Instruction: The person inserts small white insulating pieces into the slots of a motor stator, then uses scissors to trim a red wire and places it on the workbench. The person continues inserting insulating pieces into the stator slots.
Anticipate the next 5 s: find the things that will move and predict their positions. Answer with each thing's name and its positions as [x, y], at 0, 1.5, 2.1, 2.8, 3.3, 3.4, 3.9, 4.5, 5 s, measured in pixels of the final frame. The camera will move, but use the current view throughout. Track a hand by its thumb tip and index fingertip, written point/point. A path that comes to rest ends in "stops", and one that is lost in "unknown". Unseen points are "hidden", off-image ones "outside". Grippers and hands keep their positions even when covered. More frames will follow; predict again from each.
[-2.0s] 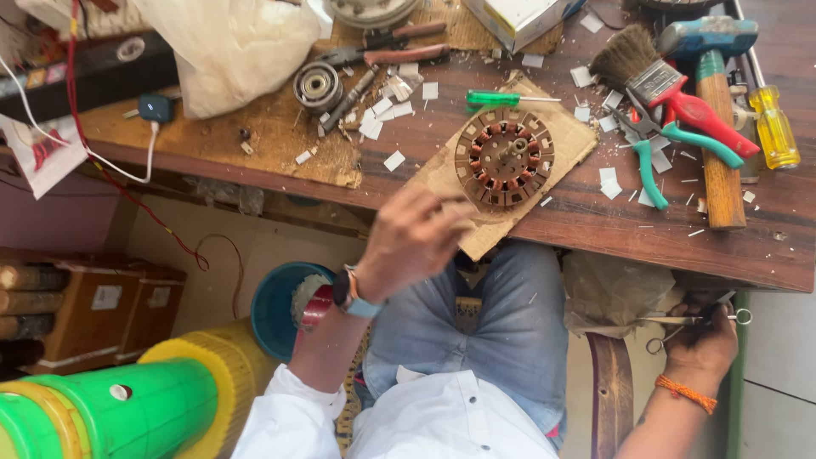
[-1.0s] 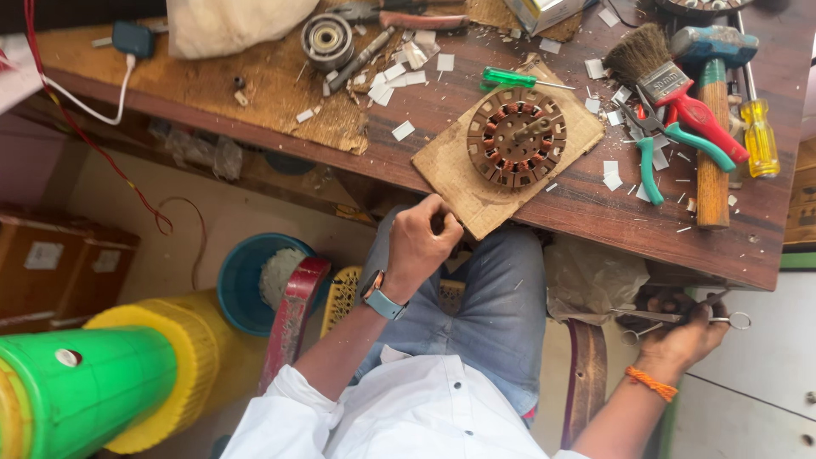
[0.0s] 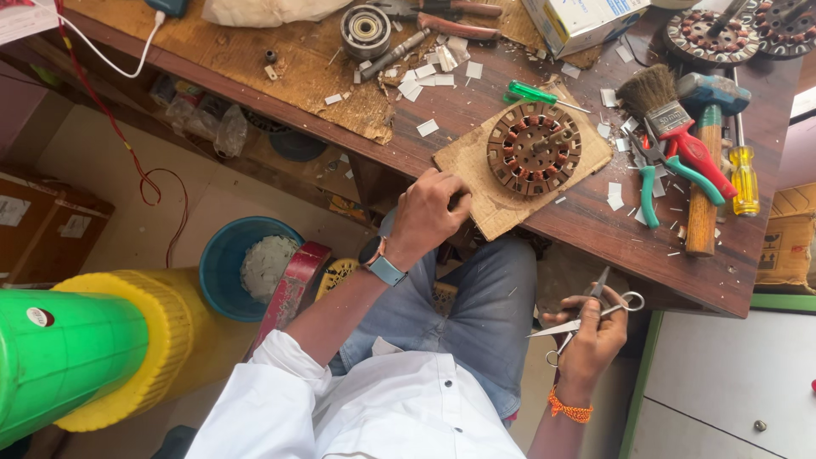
metal scissors: [584, 321] [494, 232] [515, 226] [502, 236] [499, 239] [521, 238] [503, 234] [551, 239] [553, 303]
left hand: [467, 196]/[461, 194] [468, 207]/[464, 214] [470, 214]/[467, 220] [467, 215]/[466, 220] [465, 216]/[462, 217] [465, 213]/[461, 216] [465, 215]/[460, 218] [458, 218]/[463, 218] [518, 232]/[528, 212]
right hand: [591, 298]/[592, 286] [488, 224]/[491, 214] [502, 220]/[502, 211] [494, 229]/[496, 219] [492, 233]/[495, 222] [506, 233]/[510, 220] [491, 225]/[494, 218] [527, 237]/[531, 233] [552, 278]/[551, 277]

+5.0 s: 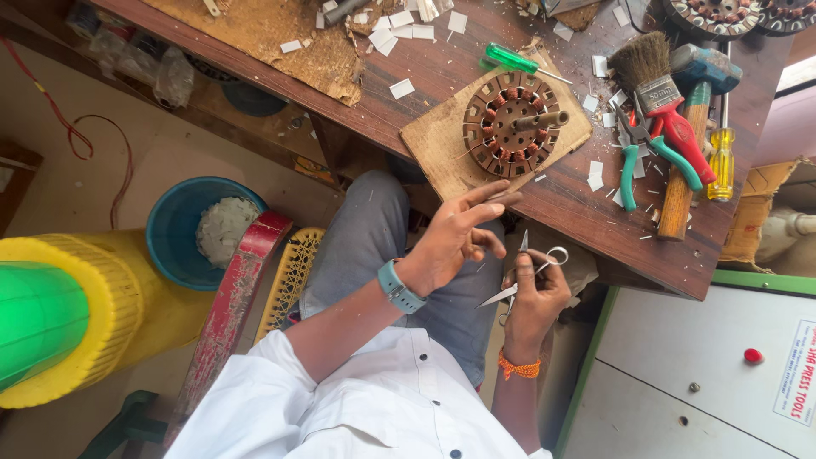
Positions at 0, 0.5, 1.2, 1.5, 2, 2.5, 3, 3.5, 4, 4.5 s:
metal scissors: [522, 280] [524, 251] [496, 223] [499, 221] [497, 223] [508, 219] [512, 208] [506, 225] [492, 230] [613, 101]
left hand: [491, 209]/[503, 187] [469, 206]/[490, 208] [455, 209]/[468, 220] [454, 210]/[467, 221] [453, 212]/[464, 220] [455, 214]/[463, 219] [456, 216]/[466, 221] [456, 212]/[469, 220] [452, 212]/[465, 224] [377, 237]/[387, 235]
right hand: [522, 256]/[521, 254] [518, 247]/[517, 240] [484, 214]/[482, 201] [483, 214]/[484, 207] [483, 217]/[486, 204] [488, 213]/[490, 201] [496, 211]/[497, 201] [489, 212]/[488, 200] [486, 221]/[483, 210] [578, 137]/[574, 140]

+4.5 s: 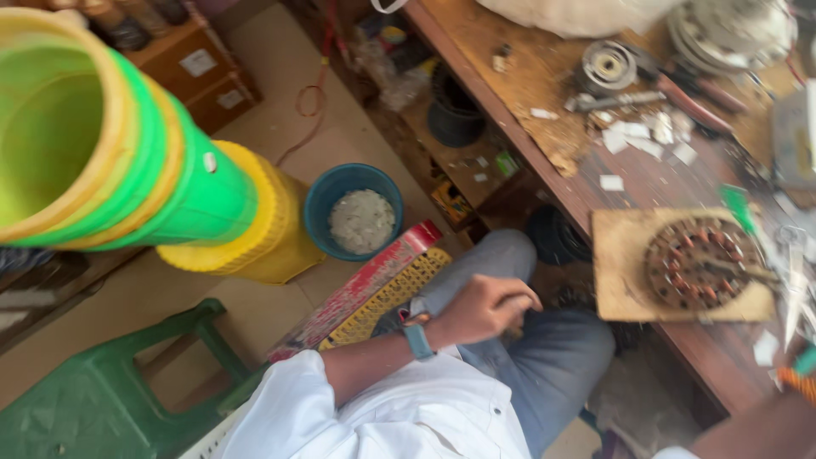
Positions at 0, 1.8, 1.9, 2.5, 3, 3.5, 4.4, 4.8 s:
metal scissors: [796, 291] [781, 252] stops
long red wire: [314, 99] [393, 154] [385, 136] [345, 62] [375, 100] [269, 245] [292, 155] [484, 199]
left hand: [522, 293]/[529, 296] [425, 153]/[433, 148] [422, 124]/[423, 127] [312, 24]/[328, 27] [332, 79]/[349, 89] [251, 125]/[251, 131] [265, 75]/[275, 95] [485, 264]/[479, 266]
right hand: [744, 306]/[737, 306] [554, 336]/[552, 333] [563, 335]/[561, 330] [486, 331]/[481, 320] [406, 183]/[415, 170] [371, 188]/[348, 168] [508, 323]/[493, 320] [560, 155]/[532, 116]

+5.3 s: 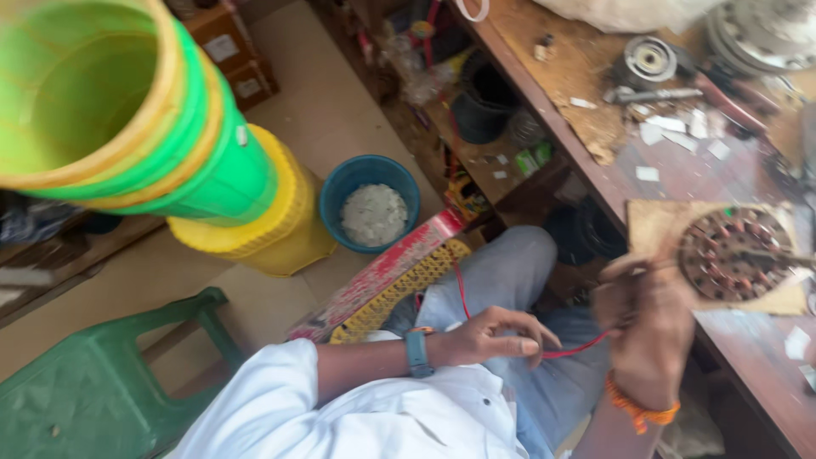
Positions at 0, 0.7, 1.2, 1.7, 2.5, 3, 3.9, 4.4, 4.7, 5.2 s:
long red wire: [561, 353] [590, 376] [582, 381] [575, 407] [581, 407] [578, 412] stops
left hand: [537, 355]/[542, 355] [599, 351]/[610, 358] [580, 323]/[591, 330] [613, 281]/[616, 291] [600, 269]/[604, 282] stops
right hand: [652, 279]/[614, 290] [594, 378]/[591, 370] [627, 382]/[625, 377] [717, 403]/[721, 395] [668, 344]/[677, 339] [654, 344]/[657, 341] [656, 345]/[661, 341] [710, 363]/[723, 357] [705, 363]/[719, 355] [700, 358]/[713, 351]

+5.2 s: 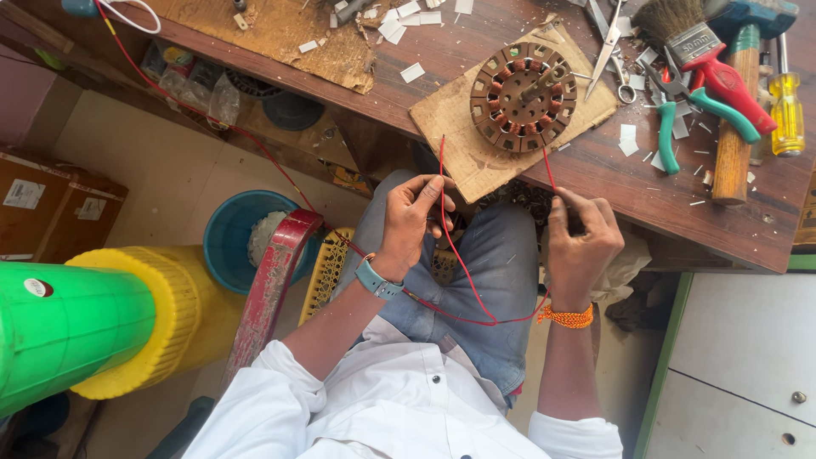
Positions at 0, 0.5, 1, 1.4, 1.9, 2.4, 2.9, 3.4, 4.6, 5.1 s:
right hand: [560, 200]/[565, 188] [559, 200]/[564, 188] [536, 206]/[540, 194] [519, 208]/[523, 195] [513, 211]/[514, 200] [565, 200]/[569, 188] [556, 203]/[560, 193] [518, 209]/[521, 197] [524, 207]/[527, 198] [524, 206]/[528, 198]

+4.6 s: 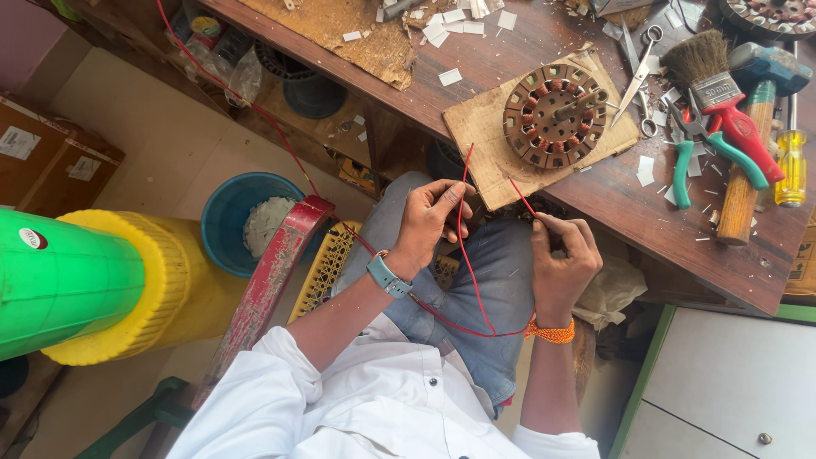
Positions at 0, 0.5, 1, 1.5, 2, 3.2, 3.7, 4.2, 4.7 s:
long red wire: [490, 331] [489, 329] [491, 329] [491, 329] [492, 328] [570, 281] [259, 117] [79, 207] [80, 143]
left hand: [459, 185]/[473, 195] [459, 184]/[473, 194] [461, 185]/[473, 194] [461, 184]/[474, 194] [463, 185]/[476, 193] [518, 315]/[546, 271] [234, 69]/[244, 40] outside [119, 3]/[132, 5]
right hand: [538, 222]/[543, 214] [538, 221]/[544, 214] [539, 221]/[544, 213] [532, 221]/[537, 212] [544, 222]/[547, 215] [724, 240]/[688, 235] [532, 176]/[521, 162] [516, 236]/[509, 225] [535, 243]/[525, 232]

